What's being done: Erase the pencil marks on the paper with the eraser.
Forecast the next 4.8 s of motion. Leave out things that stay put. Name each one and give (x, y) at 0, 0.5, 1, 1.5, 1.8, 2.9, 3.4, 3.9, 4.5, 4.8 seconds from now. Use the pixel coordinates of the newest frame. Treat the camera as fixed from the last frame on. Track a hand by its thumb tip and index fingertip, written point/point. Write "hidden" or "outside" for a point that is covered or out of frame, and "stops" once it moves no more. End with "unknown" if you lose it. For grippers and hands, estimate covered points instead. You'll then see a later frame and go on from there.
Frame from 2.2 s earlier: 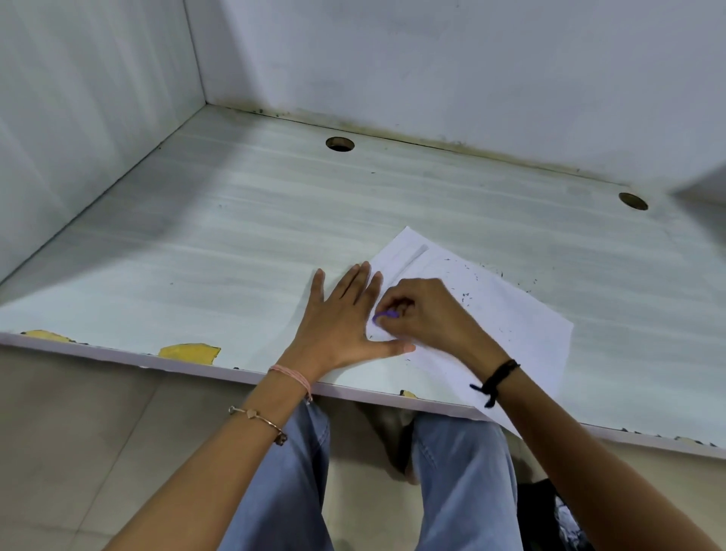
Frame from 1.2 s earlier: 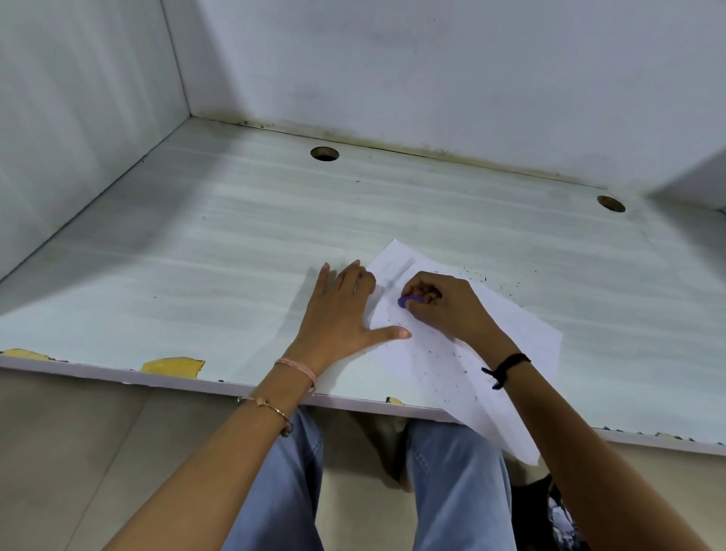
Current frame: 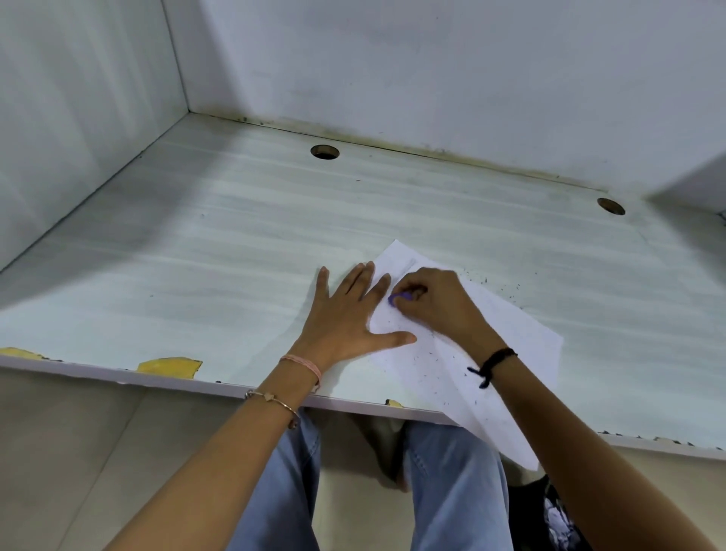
small purple eraser: (400, 296) (405, 296) (406, 294) (433, 275) (430, 285) (440, 268) (439, 265) (414, 291) (438, 262) (413, 290)
left hand: (412, 334)/(388, 269) (411, 334)/(389, 269) (410, 334)/(388, 270) (412, 327)/(388, 273) (430, 323)/(393, 273) (427, 319)/(409, 262) (427, 320)/(408, 261) stops
right hand: (400, 303)/(396, 302) (407, 300)/(400, 299) (407, 300)/(400, 298) (439, 274)/(435, 277) (431, 288)/(429, 286) (441, 271)/(436, 272) (435, 273)/(433, 273) (414, 294)/(413, 293) (436, 268)/(434, 268) (412, 297)/(410, 295)

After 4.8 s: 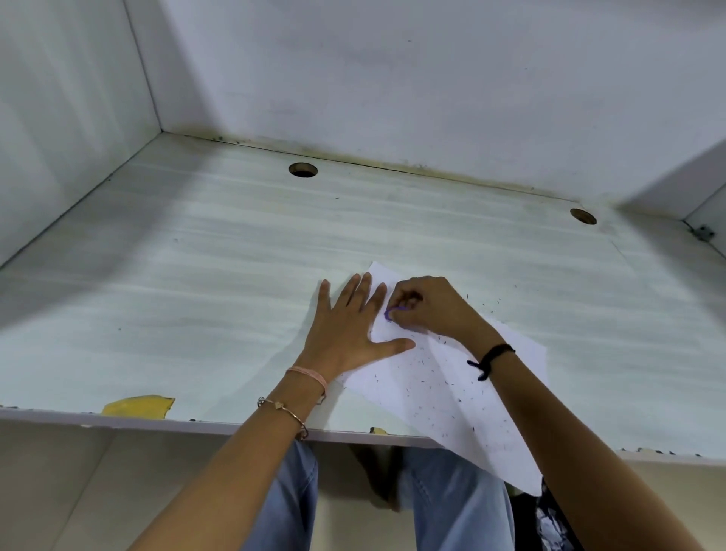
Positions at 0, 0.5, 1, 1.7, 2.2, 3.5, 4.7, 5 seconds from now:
small purple eraser: (395, 310) (403, 291) (390, 304) (357, 341) (366, 329) (379, 315) (377, 332) (378, 319)
white sheet of paper: (444, 367) (443, 366) (450, 356) (449, 353) (448, 354) (449, 358) (451, 366) (450, 364)
left hand: (409, 340)/(384, 278) (399, 323)/(372, 276) (373, 351)/(351, 296) (381, 362)/(358, 293) (383, 361)/(359, 294) (381, 360)/(357, 295) (399, 352)/(376, 286) (398, 350)/(376, 286)
right hand: (394, 317)/(392, 315) (408, 290)/(406, 293) (394, 304)/(392, 306) (359, 346)/(353, 346) (365, 336)/(361, 336) (373, 320)/(373, 321) (380, 338)/(373, 334) (381, 325)/(374, 324)

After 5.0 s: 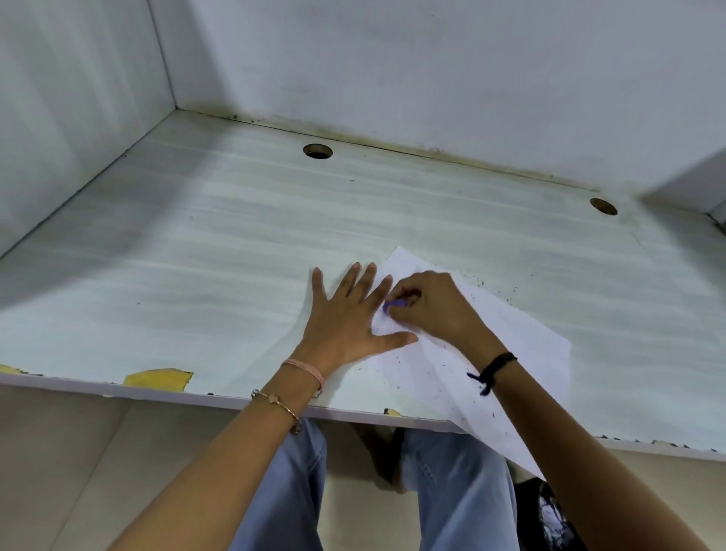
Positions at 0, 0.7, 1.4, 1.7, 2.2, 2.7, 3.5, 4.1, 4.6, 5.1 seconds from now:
small purple eraser: (394, 303) (393, 310) (391, 316) (393, 302) (400, 306) (418, 277) (421, 285) (412, 290) (429, 269) (419, 272)
left hand: (413, 334)/(392, 271) (412, 334)/(390, 270) (412, 335)/(391, 271) (414, 335)/(391, 271) (411, 334)/(392, 271) (411, 335)/(392, 272) (431, 322)/(405, 266) stops
right hand: (397, 310)/(389, 308) (392, 318)/(389, 316) (391, 325)/(390, 323) (395, 309)/(394, 307) (398, 314)/(397, 313) (416, 279)/(415, 280) (418, 290)/(412, 288) (409, 296)/(406, 296) (427, 271)/(426, 272) (422, 276)/(421, 278)

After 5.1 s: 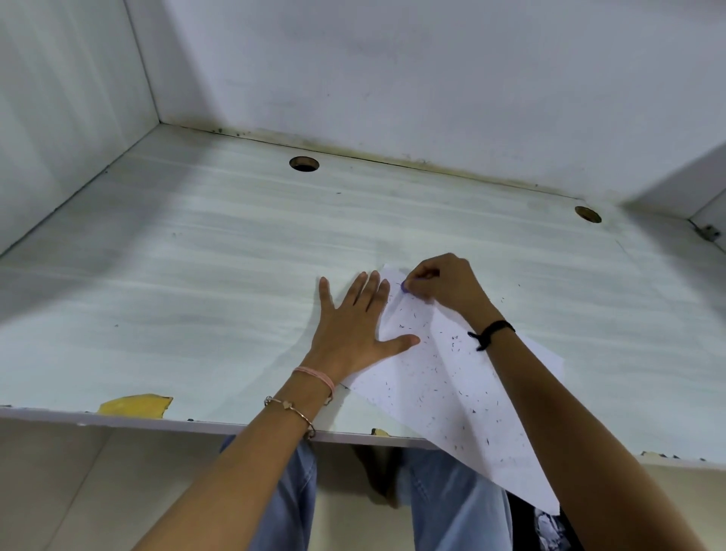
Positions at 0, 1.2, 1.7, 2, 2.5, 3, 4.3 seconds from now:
small purple eraser: (406, 285) (410, 279) (401, 306) (369, 320) (353, 323) (353, 321) (346, 324)
left hand: (415, 335)/(385, 275) (415, 336)/(380, 274) (347, 321)/(351, 294) (373, 358)/(342, 293) (376, 359)/(338, 289) (376, 358)/(331, 288) (378, 360)/(332, 285)
right hand: (408, 289)/(408, 291) (414, 279)/(414, 283) (399, 312)/(392, 308) (368, 326)/(364, 318) (353, 330)/(346, 325) (351, 327)/(348, 324) (343, 332)/(354, 323)

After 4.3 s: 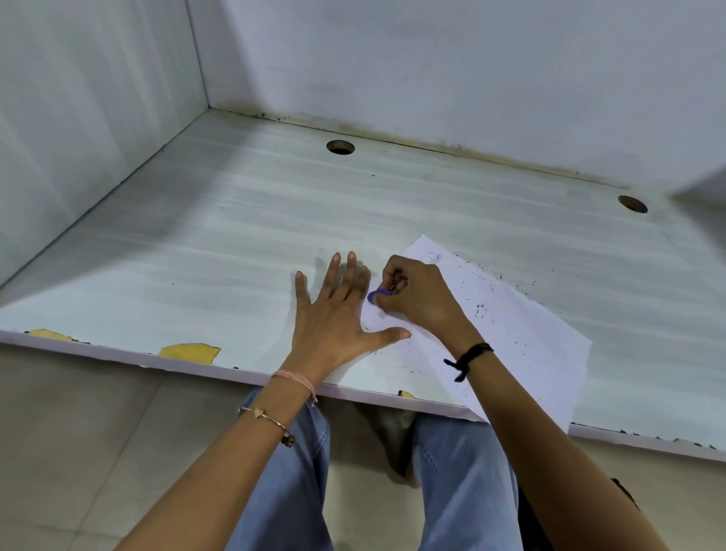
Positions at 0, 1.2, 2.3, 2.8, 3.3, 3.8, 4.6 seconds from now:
small purple eraser: (378, 294) (383, 280) (375, 277) (404, 280) (392, 295) (399, 274) (381, 303)
left hand: (406, 328)/(365, 258) (403, 325)/(359, 258) (403, 326)/(358, 259) (402, 322)/(353, 260) (408, 318)/(379, 259) stops
right hand: (374, 301)/(385, 293) (380, 284)/(383, 281) (378, 280)/(383, 278) (405, 277)/(409, 276) (395, 299)/(390, 296) (400, 279)/(395, 278) (386, 305)/(384, 303)

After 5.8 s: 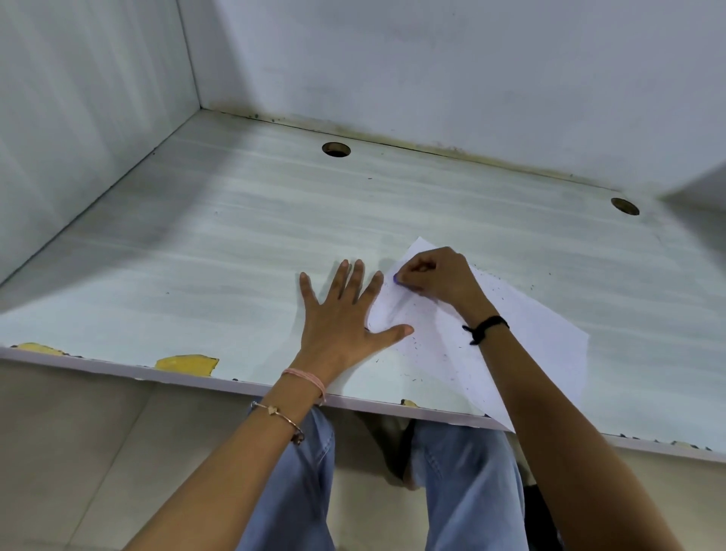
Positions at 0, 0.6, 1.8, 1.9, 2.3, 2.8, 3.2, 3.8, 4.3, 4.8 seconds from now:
small purple eraser: (398, 277) (415, 271) (404, 292) (416, 276) (430, 263) (415, 270) (419, 259) (408, 278) (398, 297) (391, 299)
white sheet of paper: (476, 335) (477, 337) (479, 354) (480, 354) (480, 355) (479, 355) (480, 356) (480, 353) stops
left hand: (408, 326)/(379, 266) (407, 323)/(377, 267) (425, 321)/(400, 257) (426, 322)/(400, 258) (427, 321)/(399, 258) (427, 322)/(399, 258) (427, 321)/(399, 258) (427, 321)/(399, 257) (426, 322)/(399, 259) (427, 321)/(391, 255)
right hand: (399, 279)/(401, 280) (417, 274)/(418, 276) (407, 299)/(401, 295) (415, 283)/(409, 279) (428, 266)/(424, 266) (416, 273)/(413, 273) (419, 261)/(420, 260) (412, 279)/(410, 279) (403, 300)/(404, 297) (397, 303)/(398, 299)

